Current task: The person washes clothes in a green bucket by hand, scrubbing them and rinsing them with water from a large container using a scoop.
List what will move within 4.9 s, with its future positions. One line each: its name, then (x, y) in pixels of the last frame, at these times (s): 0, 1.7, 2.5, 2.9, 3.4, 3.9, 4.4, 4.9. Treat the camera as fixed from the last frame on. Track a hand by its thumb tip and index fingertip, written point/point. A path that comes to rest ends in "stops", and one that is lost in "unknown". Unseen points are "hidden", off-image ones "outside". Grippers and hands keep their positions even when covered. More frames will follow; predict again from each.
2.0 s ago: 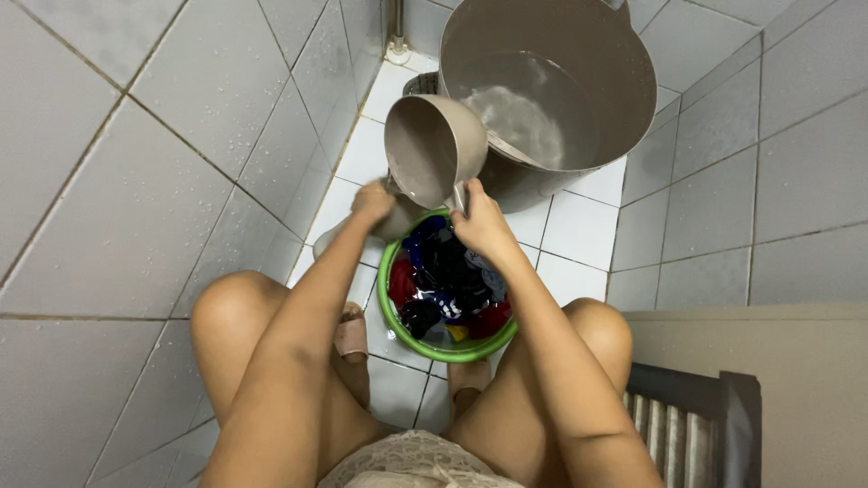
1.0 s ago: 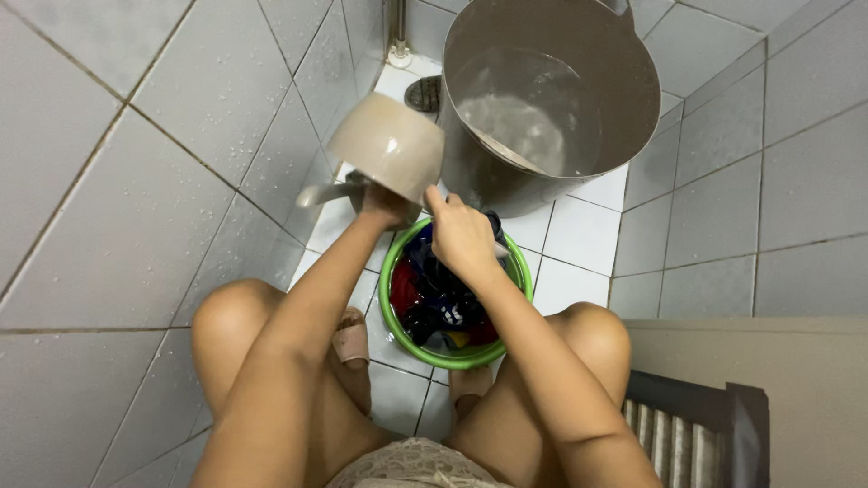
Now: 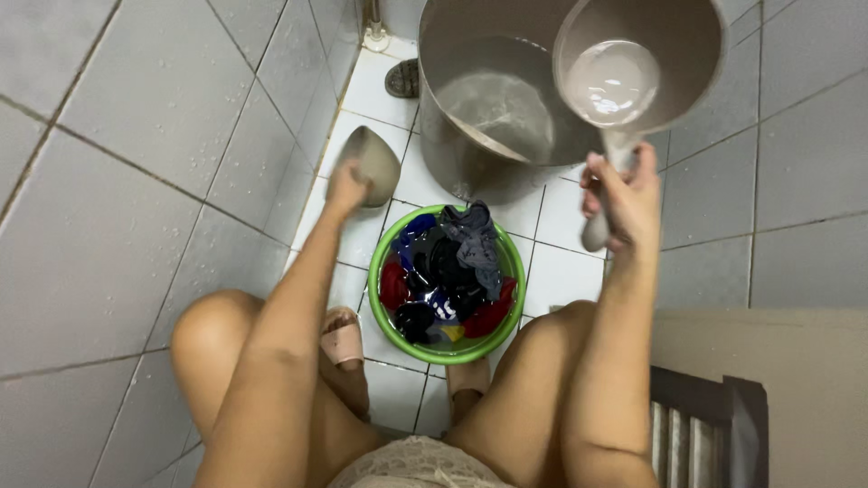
beige plastic water scoop: (637, 65) (642, 10) (630, 9) (574, 43) (554, 103) (546, 71) stops
gray plastic water scoop: (369, 165) (356, 196) stops
left hand: (370, 178)/(357, 162) outside outside (509, 81)/(498, 86) (453, 255)/(441, 235) (432, 306)/(436, 260) (417, 306)/(430, 259) (431, 308)/(431, 267)
right hand: (593, 158)/(618, 142) (590, 96)/(598, 88) (584, 92)/(589, 86) (562, 107)/(568, 104) (579, 110)/(584, 123) (440, 258)/(451, 237) (442, 253)/(461, 237) (497, 231)/(499, 228)

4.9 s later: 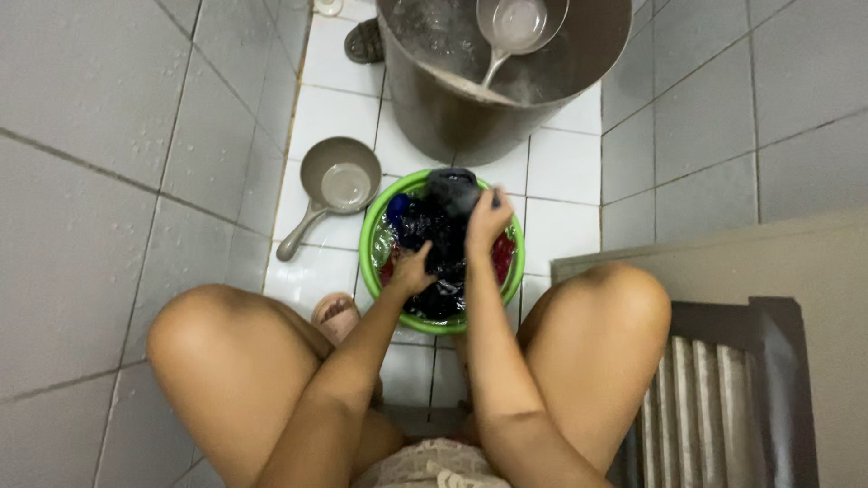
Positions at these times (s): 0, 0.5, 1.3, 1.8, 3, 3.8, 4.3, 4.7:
small gray-blue cloth: (458, 195) (428, 216) (418, 198) (399, 208) (396, 218) (418, 213) (426, 215) (406, 244)
left hand: (436, 280)/(429, 239) (443, 301)/(443, 274) (389, 181)/(403, 179) (393, 181)/(401, 191) (384, 196)/(395, 195) (405, 193)/(420, 193) (413, 226)/(398, 218) (399, 251)/(388, 231)
right hand: (490, 189)/(492, 186) (432, 212)/(426, 203) (418, 177)/(415, 175) (379, 209)/(394, 199) (388, 223)/(384, 207) (396, 211)/(411, 212) (421, 215)/(425, 198) (401, 252)/(401, 229)

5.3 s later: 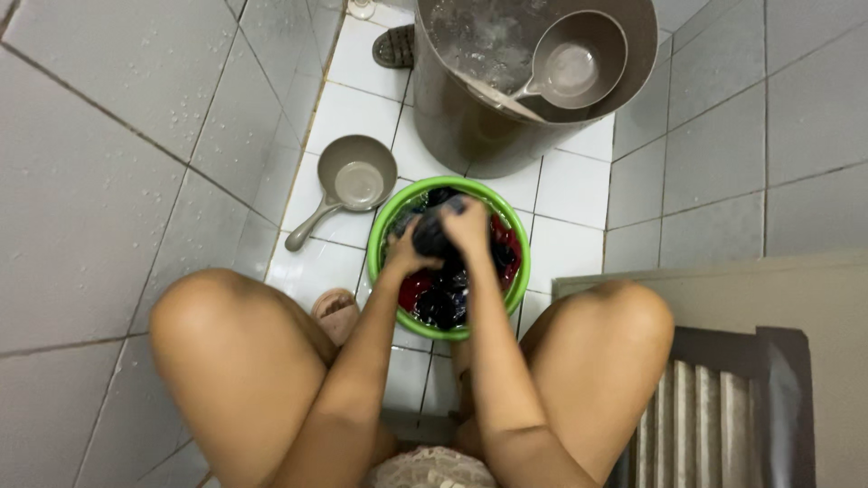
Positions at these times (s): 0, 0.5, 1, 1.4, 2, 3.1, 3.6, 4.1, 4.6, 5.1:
small gray-blue cloth: (438, 228) (468, 225) (474, 232) (483, 230) (428, 193) (338, 174) (346, 185) stops
small black cloth: hidden hidden hidden hidden (458, 240) (447, 239) (447, 243) (447, 242) (449, 233) (430, 237)
left hand: (434, 263)/(415, 218) (469, 230)/(453, 196) (459, 215)/(473, 224) (463, 223)/(465, 231) (393, 172)/(387, 180) (373, 181)/(369, 174) (441, 216)/(440, 213) (439, 212)/(461, 216) (440, 224)/(445, 243) (416, 222)/(416, 221)
right hand: (447, 210)/(452, 207) (496, 203)/(471, 200) (482, 211)/(472, 218) (499, 209)/(483, 223) (499, 194)/(489, 185) (433, 267)/(449, 233) (459, 244)/(459, 236) (469, 223)/(471, 228) (466, 222)/(469, 228) (418, 270)/(411, 248)

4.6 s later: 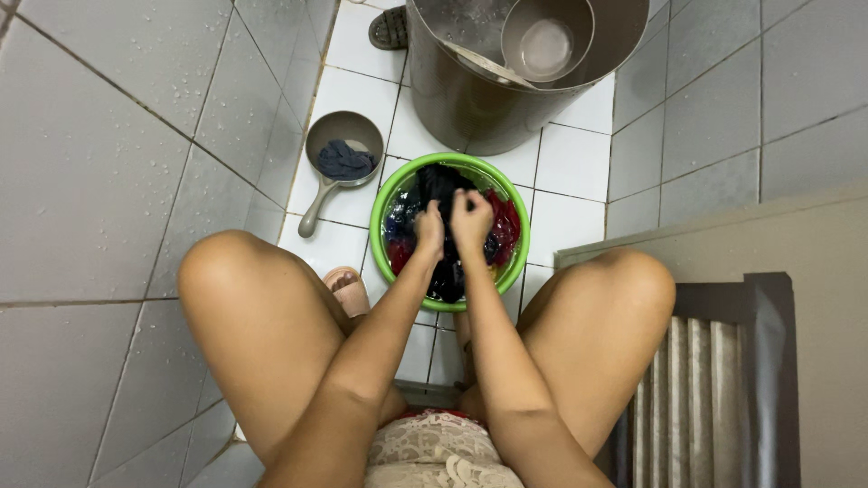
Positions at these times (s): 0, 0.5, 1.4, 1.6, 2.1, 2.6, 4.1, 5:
small black cloth: (445, 203) (428, 211) (430, 202) (424, 212) (441, 210) (423, 218) (448, 201) (435, 195)
left hand: (436, 197)/(442, 215) (413, 195)/(413, 196) (398, 190)/(424, 199) (409, 192)/(426, 203) (430, 200)/(437, 214) (403, 211)/(404, 203) (434, 192)/(448, 200) (414, 184)/(420, 206)
right hand: (459, 189)/(463, 196) (416, 243)/(409, 222) (451, 186)/(444, 178) (411, 206)/(430, 212) (457, 186)/(463, 205) (415, 254)/(403, 236) (433, 184)/(445, 199) (462, 171)/(460, 162)

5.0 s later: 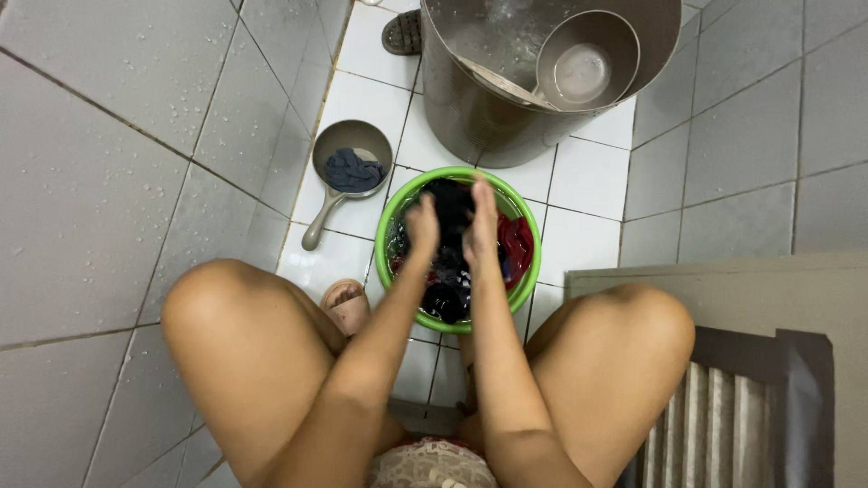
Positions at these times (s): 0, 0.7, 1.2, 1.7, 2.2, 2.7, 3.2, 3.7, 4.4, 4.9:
small black cloth: (449, 206) (360, 149) stops
blue shirt with white lettering: (452, 275) (452, 275) (479, 267) (555, 372) (479, 355) (478, 326) (459, 312) (561, 412) (506, 340) (553, 396)
long black sock: hidden hidden hidden hidden (525, 220) (489, 272) hidden hidden hidden hidden
left hand: (427, 194)/(433, 216) (448, 246)/(442, 231) (447, 283)/(451, 236) (466, 235)/(472, 219) (430, 211)/(434, 218) (420, 197)/(437, 203) (383, 180)/(413, 183) (448, 226)/(427, 199) (421, 188)/(471, 205) (474, 247)/(456, 265)
right hand: (479, 187)/(477, 176) (460, 256)/(476, 236) (461, 268)/(469, 252) (509, 216)/(514, 206) (553, 198)/(562, 193) (484, 249)/(482, 208) (481, 243)/(492, 238) (548, 203)/(551, 210) (498, 274)/(502, 256) (557, 231)/(572, 245)

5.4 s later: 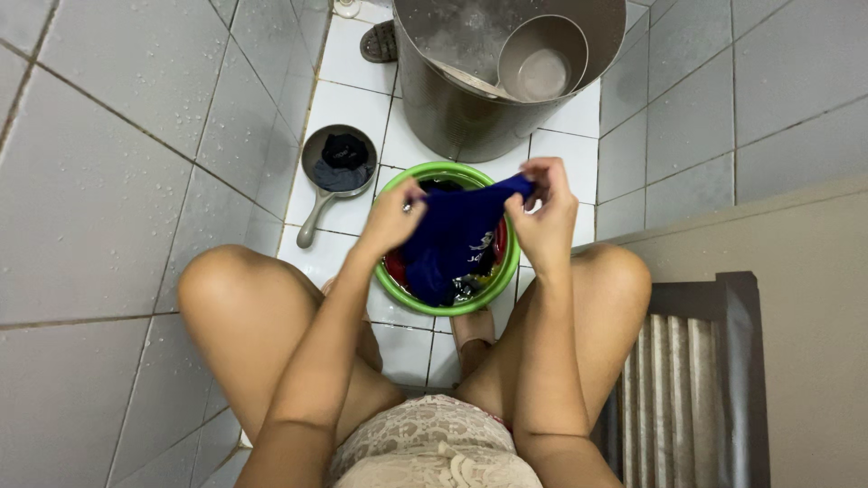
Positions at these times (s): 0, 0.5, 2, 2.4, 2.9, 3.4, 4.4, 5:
blue shirt with white lettering: (452, 233) (431, 240) (463, 223) (543, 159) (438, 254) (427, 273) (439, 241) (485, 197)
left hand: (421, 204)/(418, 197) (426, 278)/(425, 247) (440, 208)/(429, 191) (516, 94)/(482, 48) (416, 248)/(417, 238) (414, 264)/(428, 247) (417, 225)/(432, 218) (484, 161)/(485, 135)
right hand: (514, 195)/(522, 174) (435, 269)/(426, 252) (507, 216)/(504, 196) (704, 58)/(758, 2) (458, 251)/(445, 236) (423, 279)/(420, 255) (473, 235)/(460, 229) (557, 138)/(545, 124)

